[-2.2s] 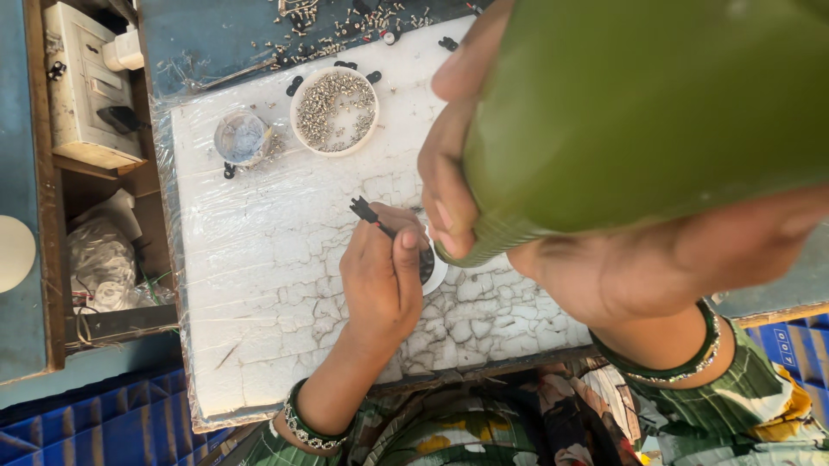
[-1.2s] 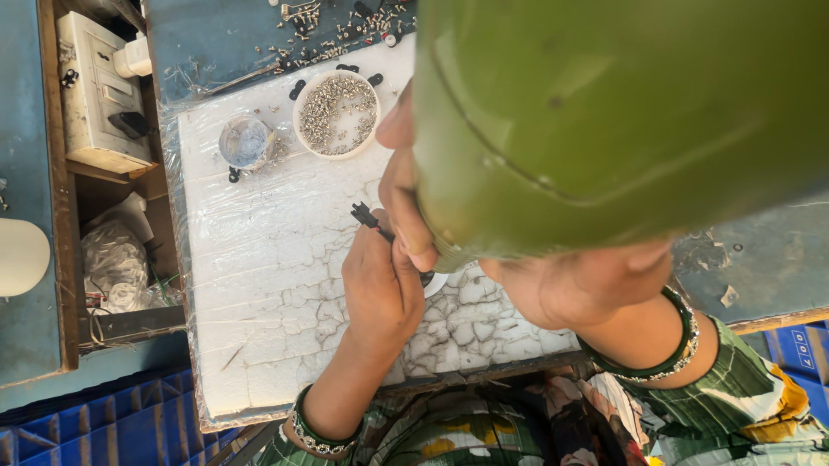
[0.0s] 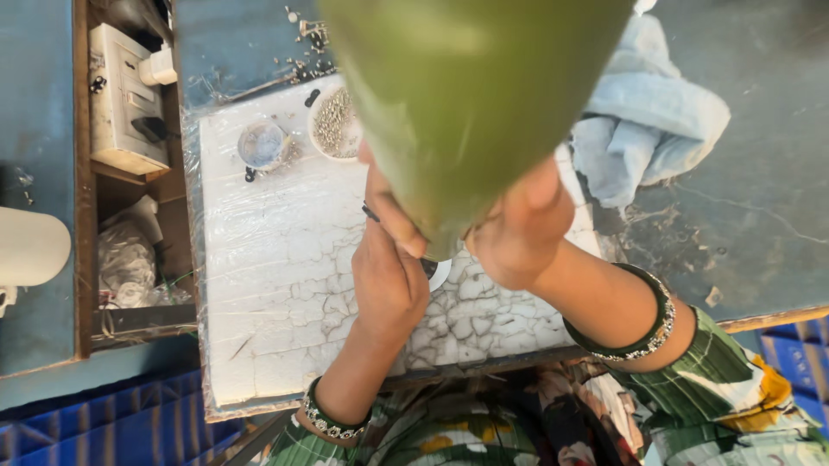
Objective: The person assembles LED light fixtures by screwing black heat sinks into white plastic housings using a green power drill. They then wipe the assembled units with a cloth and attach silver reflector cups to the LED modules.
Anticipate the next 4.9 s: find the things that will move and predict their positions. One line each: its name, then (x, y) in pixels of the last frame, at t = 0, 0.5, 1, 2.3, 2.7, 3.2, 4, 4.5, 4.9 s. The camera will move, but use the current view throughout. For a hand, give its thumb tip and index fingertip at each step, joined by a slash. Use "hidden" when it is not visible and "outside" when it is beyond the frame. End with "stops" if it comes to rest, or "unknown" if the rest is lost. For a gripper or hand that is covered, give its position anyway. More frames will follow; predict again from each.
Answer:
green power drill: (466, 97) (578, 2) (507, 14) (448, 36) (443, 44) (448, 137) (468, 168) (450, 195) (457, 189)
light fixture with white housing and black heat sink: (434, 269) (409, 266) (409, 266) (409, 266) (420, 267) (437, 258) (485, 246) (478, 242) (479, 240)
left hand: (409, 221)/(398, 192) (354, 173)/(355, 153) (347, 143)/(349, 139) (368, 210)/(368, 178) (383, 272)/(373, 248) (485, 249)/(468, 245) (513, 244)/(512, 221) (507, 237)/(506, 218) (509, 238)/(509, 220)
right hand: (525, 171)/(478, 139) outside outside outside outside (471, 108)/(464, 87) (499, 163)/(486, 128) (475, 151)/(485, 162) (481, 131)/(493, 152)

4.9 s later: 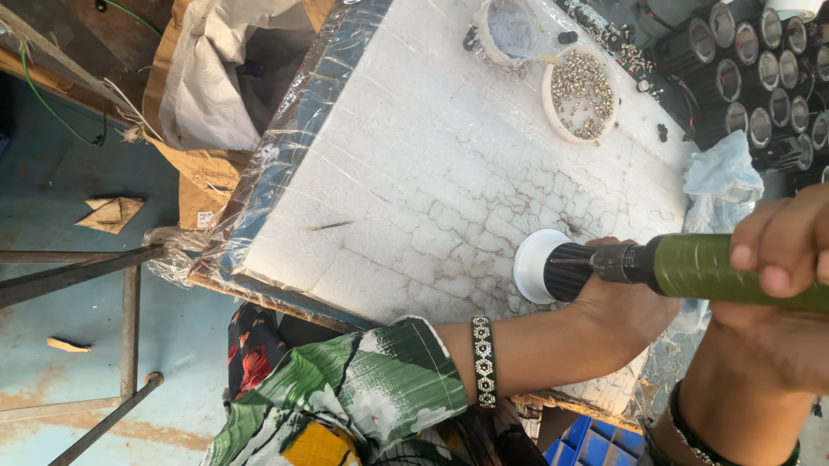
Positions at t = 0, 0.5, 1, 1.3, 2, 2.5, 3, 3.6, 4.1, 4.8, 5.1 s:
green power drill: (712, 267) (697, 275) (691, 261) (686, 266) outside outside hidden hidden hidden hidden hidden
light fixture with white housing and black heat sink: (554, 268) (542, 271) (536, 272) (529, 276) (562, 290) (591, 291) (635, 301) (611, 295) (615, 290) (616, 306) (768, 328)
left hand: (634, 307)/(643, 294) (636, 305)/(645, 297) (632, 294)/(637, 282) (632, 299)/(641, 282) (641, 329)/(674, 280) (610, 348)/(680, 304) (698, 292)/(636, 250) (686, 304)/(654, 257) (650, 291)/(654, 238) (611, 286)/(623, 258) (553, 298)/(548, 264)
right hand: outside/(817, 291) outside/(776, 296) outside/(792, 232) outside/(761, 240) outside outside (695, 357)/(716, 281) (707, 312)/(624, 260) (635, 329)/(699, 276) (618, 324)/(745, 304) (757, 331)/outside

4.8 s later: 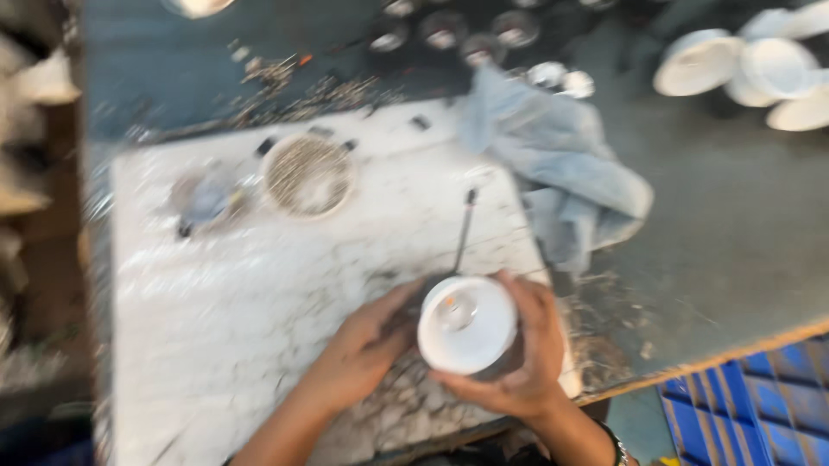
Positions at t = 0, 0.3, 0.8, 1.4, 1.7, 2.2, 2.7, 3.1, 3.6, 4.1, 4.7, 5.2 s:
light fixture with white housing and black heat sink: (464, 324) (681, 194) (772, 132) (722, 157) stops
black heat sink with LED module: hidden (538, 41) (538, 41) (538, 41) (539, 41) outside (381, 340) (399, 359) (398, 364) (387, 366) stops
light blue cloth: (557, 162) (557, 162) (557, 162) (557, 162) (557, 162) (557, 162) (557, 162) (557, 162) (552, 174) (606, 310) (540, 261) (469, 360)
translucent white plastic bottle: outside outside outside outside outside outside outside outside outside outside outside (94, 282)
left hand: (419, 329)/(433, 279) (424, 347)/(422, 306) (426, 353)/(425, 321) (437, 361)/(445, 320) (445, 366)/(451, 328) (438, 371)/(445, 335) (348, 339)/(345, 297) (413, 426)/(408, 315) (402, 407)/(402, 322) (322, 400)/(294, 310) outside (64, 318)/outside
right hand: (437, 367)/(514, 270) (621, 234)/(730, 167) (741, 132)/(808, 122) (576, 84)/(599, 58) (521, 61)/(554, 29) (715, 9)/outside (427, 367)/(403, 319) (585, 182)/(591, 164) (628, 158)/(639, 160) (587, 246)/(596, 233) (533, 242)/(538, 213) (474, 366)/(452, 301)

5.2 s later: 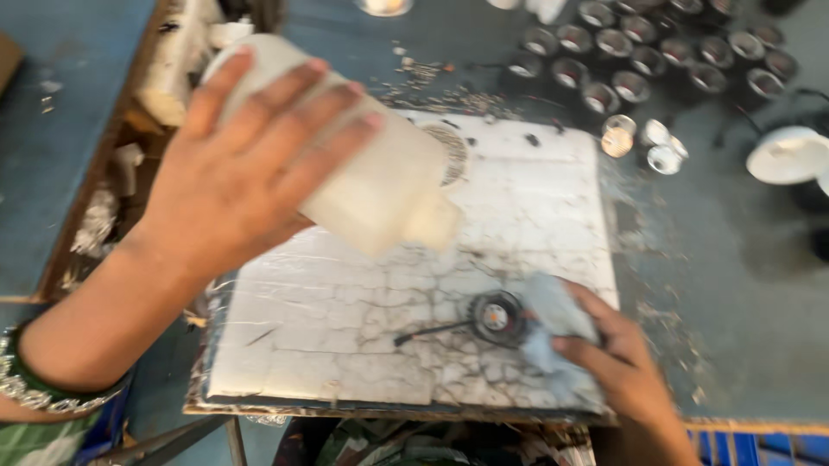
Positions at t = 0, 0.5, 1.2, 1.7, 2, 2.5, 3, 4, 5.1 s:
light blue cloth: (560, 337) (562, 353) (578, 345) (582, 350) (578, 350) (571, 350) (576, 347) (574, 344) (586, 368)
translucent white plastic bottle: (343, 155) (663, 162) (715, 262) (700, 274) (689, 289) (711, 281) (668, 251) (657, 270) hidden
left hand: (327, 169)/(355, 108) (577, 168)/(693, 170) (647, 230)/(733, 230) (622, 226)/(702, 223) (623, 226)/(701, 222) (616, 221)/(702, 212) (604, 220)/(688, 207) (615, 180)/(706, 173) unknown
right hand: (562, 344)/(553, 285) (567, 338)/(556, 278) (586, 321)/(579, 282) (597, 324)/(590, 279) (594, 320)/(587, 293) (583, 322)/(576, 281) (591, 320)/(584, 264) (593, 322)/(599, 270) (643, 316)/(628, 286)

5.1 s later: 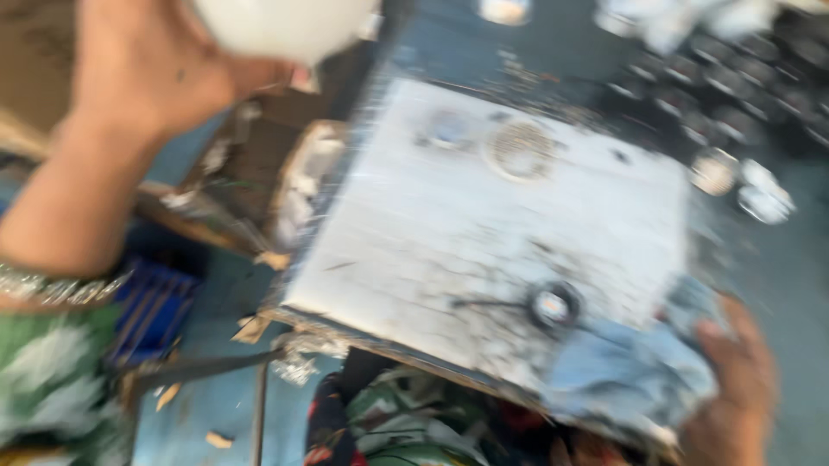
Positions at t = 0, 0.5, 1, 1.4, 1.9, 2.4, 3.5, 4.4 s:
black heat sink with LED module: (553, 307) (553, 307) (553, 307) (534, 304) (537, 316) stops
light blue cloth: (631, 369) (629, 344) (627, 320) (632, 316) (612, 320) (621, 327) (637, 320) (624, 329)

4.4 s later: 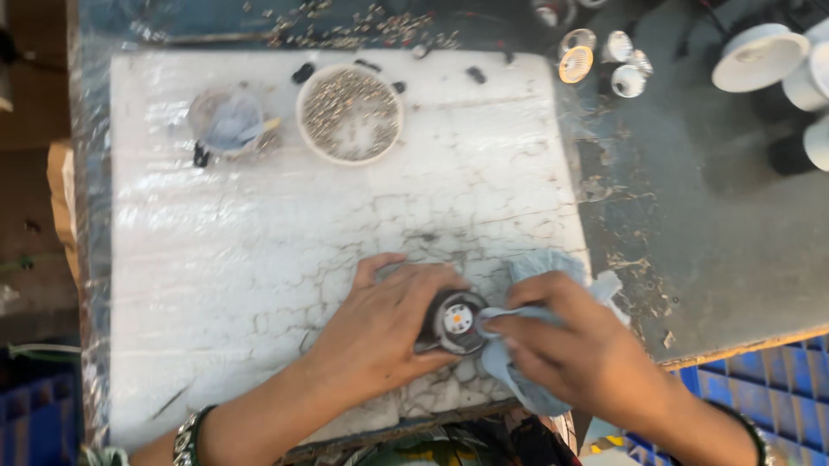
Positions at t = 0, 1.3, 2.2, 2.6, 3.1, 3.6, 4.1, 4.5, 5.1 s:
black heat sink with LED module: (456, 320) (612, 226) stops
black heat sink with LED module: hidden outside (458, 332) (457, 334) (460, 332) (458, 335) (459, 337) (462, 335) (568, 296)
light blue cloth: (544, 311) (663, 319) (564, 313) (545, 303) (555, 305) (542, 311) (546, 316) (583, 382) (654, 386)
left hand: (460, 362)/(457, 285) (556, 58)/outside (460, 374)/(472, 278) (462, 373)/(463, 285) (455, 372)/(456, 289) (455, 377)/(456, 292) (464, 374)/(457, 296) (457, 376)/(458, 296) (559, 336)/(588, 258)
right hand: (518, 354)/(498, 325) (698, 298)/(704, 290) (490, 359)/(484, 327) (481, 368)/(468, 344) (495, 369)/(476, 331) (485, 373)/(469, 343) (499, 374)/(476, 344) (577, 394)/(554, 371) (735, 344)/(690, 334)

